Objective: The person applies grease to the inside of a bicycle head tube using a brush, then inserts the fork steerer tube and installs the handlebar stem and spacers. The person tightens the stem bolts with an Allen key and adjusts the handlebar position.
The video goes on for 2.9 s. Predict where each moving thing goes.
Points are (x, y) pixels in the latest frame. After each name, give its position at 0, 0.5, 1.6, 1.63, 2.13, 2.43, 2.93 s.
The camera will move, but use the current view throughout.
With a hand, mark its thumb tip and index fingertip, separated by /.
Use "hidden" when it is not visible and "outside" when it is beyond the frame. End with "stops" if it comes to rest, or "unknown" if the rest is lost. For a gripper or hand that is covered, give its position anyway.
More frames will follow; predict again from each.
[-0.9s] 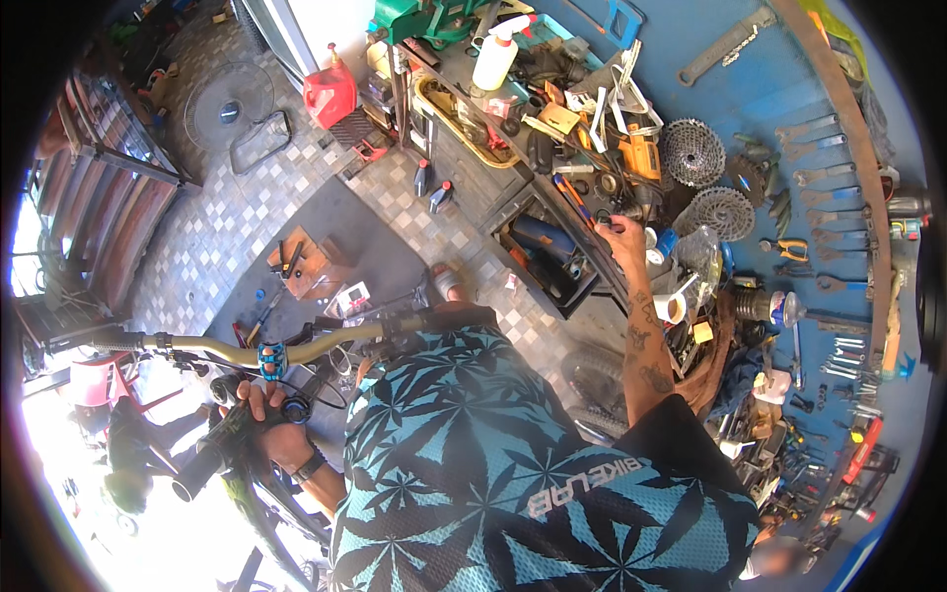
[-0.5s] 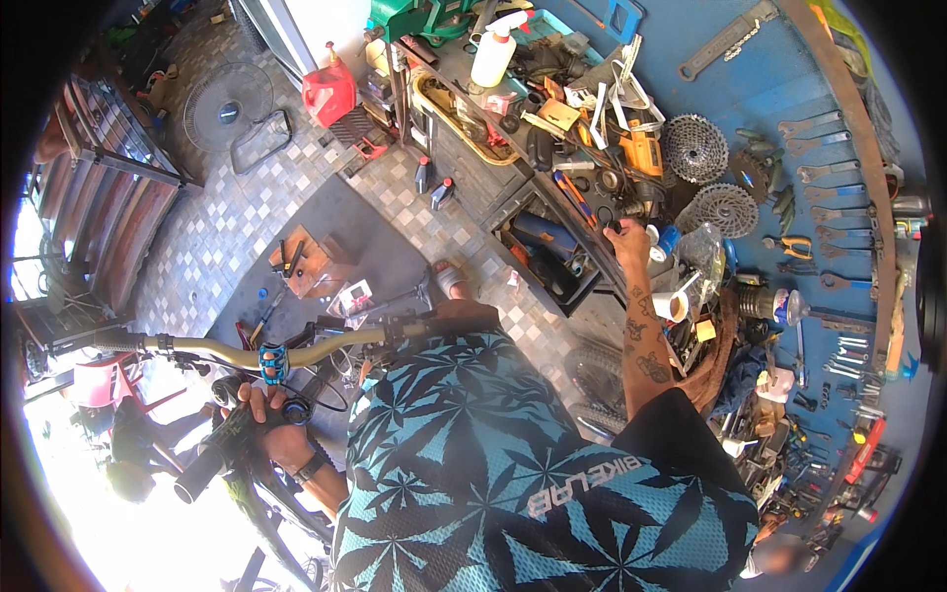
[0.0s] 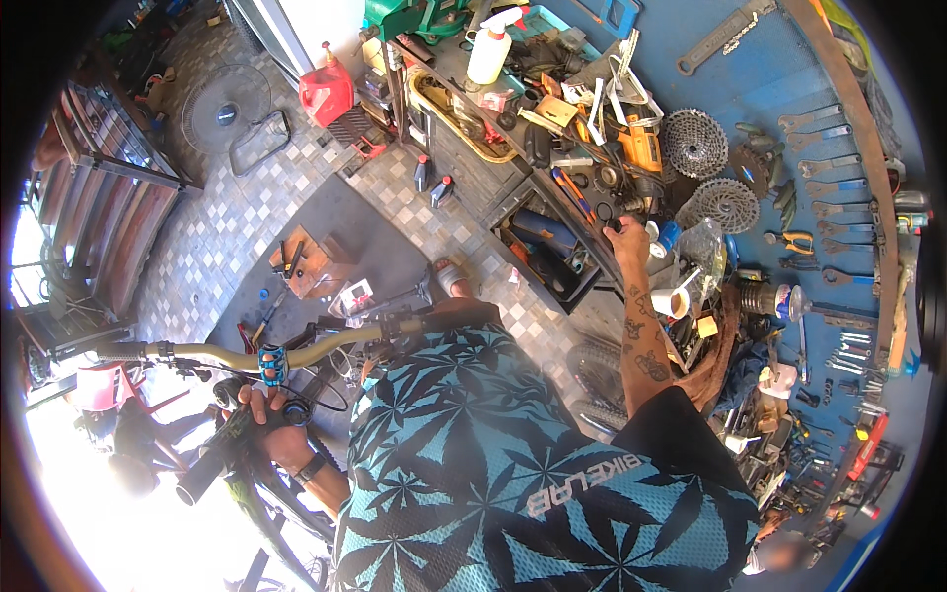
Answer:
right hand: (604, 229)/(620, 222) (603, 232)/(619, 220) (610, 228)/(620, 238) (610, 229)/(620, 238) (706, 195)/(692, 150) unknown

